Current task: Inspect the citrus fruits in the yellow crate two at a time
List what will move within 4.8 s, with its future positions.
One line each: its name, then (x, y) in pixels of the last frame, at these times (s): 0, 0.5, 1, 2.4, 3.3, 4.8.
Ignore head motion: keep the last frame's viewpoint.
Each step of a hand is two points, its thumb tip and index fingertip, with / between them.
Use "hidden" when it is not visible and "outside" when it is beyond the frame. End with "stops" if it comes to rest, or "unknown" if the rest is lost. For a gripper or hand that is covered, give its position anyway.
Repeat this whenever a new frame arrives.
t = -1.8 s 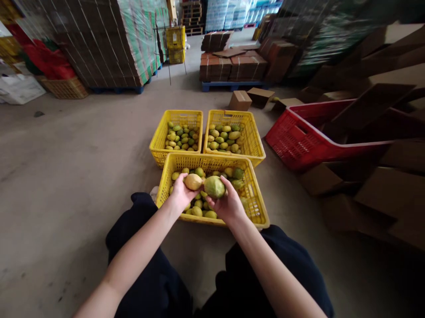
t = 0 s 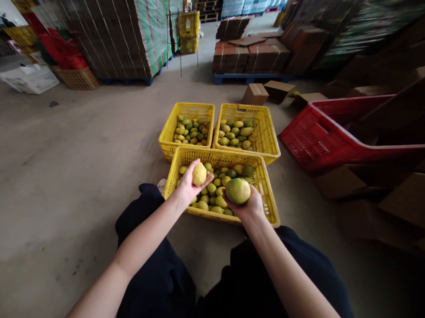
small yellow citrus fruit: (199, 175) (197, 174) (194, 173) (197, 176) (194, 173) (213, 185)
left hand: (197, 160)/(199, 165) (193, 161)/(198, 164) (190, 160)/(191, 163) (193, 168)/(198, 166) (187, 162)/(192, 164) (206, 171)/(215, 177)
right hand: (242, 183)/(240, 180) (245, 184)/(239, 180) (252, 185)/(247, 180) (241, 182)/(238, 180) (237, 181)/(232, 179) (240, 181)/(230, 179)

